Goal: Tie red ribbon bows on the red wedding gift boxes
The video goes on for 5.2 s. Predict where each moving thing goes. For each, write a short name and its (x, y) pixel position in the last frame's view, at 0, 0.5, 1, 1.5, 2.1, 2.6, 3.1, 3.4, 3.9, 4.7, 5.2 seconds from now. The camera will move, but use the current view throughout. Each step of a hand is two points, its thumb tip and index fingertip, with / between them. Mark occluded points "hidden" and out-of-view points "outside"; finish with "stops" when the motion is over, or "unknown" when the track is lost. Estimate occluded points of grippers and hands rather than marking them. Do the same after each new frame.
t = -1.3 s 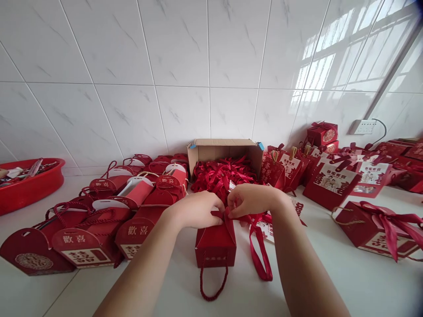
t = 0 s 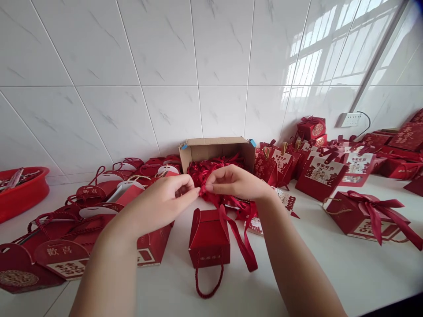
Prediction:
red satin ribbon: (238, 234) (262, 175) (228, 222) (227, 223) (227, 223) (227, 224) (231, 224) (228, 224) (226, 219) (223, 208) (198, 206)
left hand: (197, 195)/(188, 204) (197, 226)/(196, 220) (192, 209)/(196, 205) (192, 211)/(196, 208) (189, 209)/(190, 212) (191, 214)/(193, 213) (187, 222)/(187, 217) (181, 194)/(175, 197) (184, 210)/(188, 200) (165, 199)/(164, 196) (148, 180)/(147, 174)
right hand: (208, 189)/(208, 194) (298, 129)/(291, 137) (214, 195)/(220, 199) (207, 207)/(214, 209) (199, 206)/(210, 208) (197, 208)/(210, 210) (198, 220)/(209, 219) (199, 210)/(209, 212) (235, 226)/(231, 211) (246, 200)/(237, 201) (257, 188)/(244, 187)

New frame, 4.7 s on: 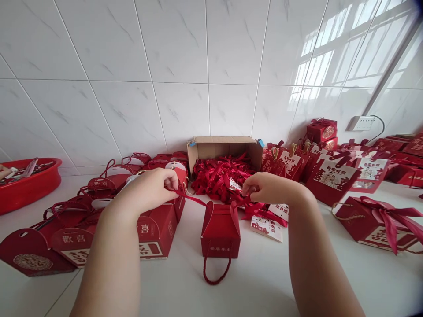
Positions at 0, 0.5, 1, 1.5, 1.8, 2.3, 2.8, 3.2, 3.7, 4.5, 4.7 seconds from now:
small red gift box with cord handle: (221, 232) (221, 232) (221, 232) (218, 233) (214, 235) (205, 250) (210, 252) (214, 252) (216, 249) (218, 242) (217, 237)
red satin ribbon: (233, 206) (208, 203) (205, 206) (198, 207) (196, 207) (195, 192) (188, 204) (190, 208) (195, 212) (198, 206) (197, 205)
left hand: (175, 194)/(174, 191) (161, 174)/(159, 168) (169, 145)/(182, 148) (176, 148)/(161, 185) (187, 149)/(188, 171) (185, 163)/(191, 151) (175, 151)/(154, 153) (166, 139)/(142, 148) (181, 143)/(178, 142) (194, 153)/(194, 141) (169, 137)/(189, 137)
right hand: (256, 199)/(246, 200) (267, 188)/(253, 186) (245, 184)/(233, 185) (232, 174)/(223, 169) (227, 167)/(224, 163) (203, 180)/(200, 171) (221, 169)/(222, 160) (227, 163)/(239, 158) (242, 151)/(242, 156) (257, 144)/(256, 148) (254, 145)/(255, 148)

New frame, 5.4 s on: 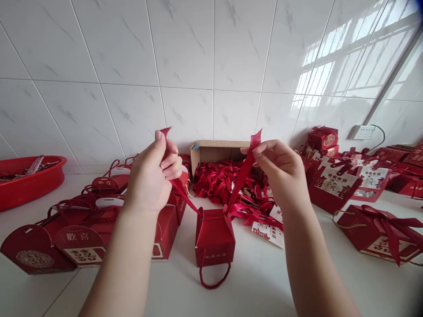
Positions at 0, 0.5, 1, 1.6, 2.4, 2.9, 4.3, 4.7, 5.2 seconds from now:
small red gift box with cord handle: (215, 238) (215, 237) (213, 207) (212, 192) (208, 228) (213, 237) stops
red satin ribbon: (198, 210) (199, 208) (211, 178) (209, 162) (195, 203) (199, 209) (192, 204) stops
left hand: (173, 133)/(179, 149) (144, 135)/(162, 143) (103, 156)/(93, 156) (82, 155)/(72, 160) (131, 136)/(154, 145) (149, 132)/(177, 149) (176, 150)/(176, 153) (178, 143)/(165, 146) (184, 147)/(171, 148)
right hand: (256, 151)/(256, 154) (263, 150)/(264, 151) (289, 148)/(299, 146) (290, 152)/(303, 155) (269, 151)/(267, 147) (269, 149)/(267, 144) (256, 151)/(258, 139) (252, 153)/(256, 141) (252, 155)/(254, 138)

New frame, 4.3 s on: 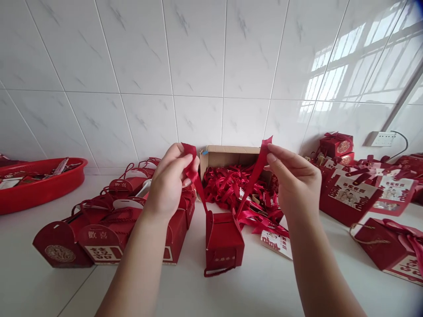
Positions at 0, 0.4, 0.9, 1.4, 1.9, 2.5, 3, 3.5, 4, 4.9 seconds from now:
red satin ribbon: (206, 209) (209, 207) (208, 207) (209, 207) (208, 207) (208, 210) (226, 186) (226, 185) (225, 187) (222, 187)
left hand: (192, 157)/(193, 160) (195, 151)/(183, 153) (200, 154)/(188, 155) (201, 152)/(188, 155) (201, 153)/(188, 156) (206, 154)/(192, 153) (237, 179)/(222, 176) (233, 176)/(222, 174) (233, 179)/(223, 179) (223, 181)/(223, 169)
right hand: (269, 159)/(271, 147) (265, 161)/(269, 149) (265, 163)/(267, 147) (265, 166)/(264, 147) (265, 168)/(265, 149) (266, 163)/(266, 148) (236, 178)/(233, 164) (233, 177)/(230, 167) (238, 174)/(231, 180) (232, 188)/(223, 193)

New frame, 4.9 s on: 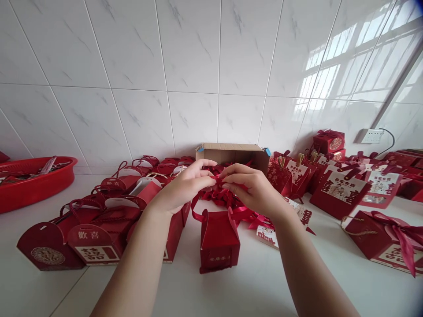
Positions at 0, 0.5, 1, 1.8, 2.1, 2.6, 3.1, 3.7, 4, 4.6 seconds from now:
red satin ribbon: (217, 183) (214, 183) (214, 183) (220, 179) (223, 185) (220, 208) (222, 215) (221, 227) (221, 230) (218, 235)
left hand: (218, 177)/(219, 165) (217, 161)/(221, 168) (218, 163)/(217, 158) (205, 170)/(197, 149) (204, 175)/(200, 151) (165, 202)/(163, 208) (149, 224)/(144, 234) (134, 258)/(125, 271) (129, 260)/(121, 271) (125, 269)/(115, 284)
right hand: (227, 184)/(219, 189) (228, 183)/(218, 189) (226, 183)/(218, 185) (246, 168)/(243, 173) (253, 175)/(251, 182) (270, 195)/(267, 202) (278, 212)/(277, 219) (294, 226)/(294, 235) (299, 222)/(300, 232) (304, 226)/(305, 236)

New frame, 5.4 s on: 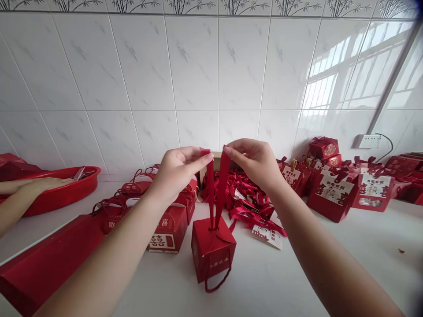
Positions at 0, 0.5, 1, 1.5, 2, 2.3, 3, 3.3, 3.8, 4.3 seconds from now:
small red gift box with cord handle: (213, 249) (227, 254) (228, 227) (220, 229) (220, 229) (220, 229) (221, 228) (221, 228) (221, 232) (221, 232)
red satin ribbon: (217, 194) (225, 194) (226, 205) (220, 209) (222, 213) (221, 214) (221, 215) (220, 216) (222, 206) (223, 200)
left hand: (215, 156)/(213, 156) (223, 149)/(224, 154) (198, 153)/(195, 159) (201, 162)/(201, 168) (213, 216)/(208, 218) (212, 214)/(204, 223) (211, 215)/(205, 225) (211, 214)/(205, 225) (211, 212)/(208, 207) (219, 200)/(218, 203)
right hand: (225, 150)/(224, 154) (227, 143)/(227, 147) (269, 139)/(271, 144) (244, 168)/(248, 173) (233, 214)/(241, 218) (231, 222)/(239, 221) (236, 223)/(240, 222) (236, 224)/(244, 221) (231, 199)/(232, 205) (228, 200)/(228, 202)

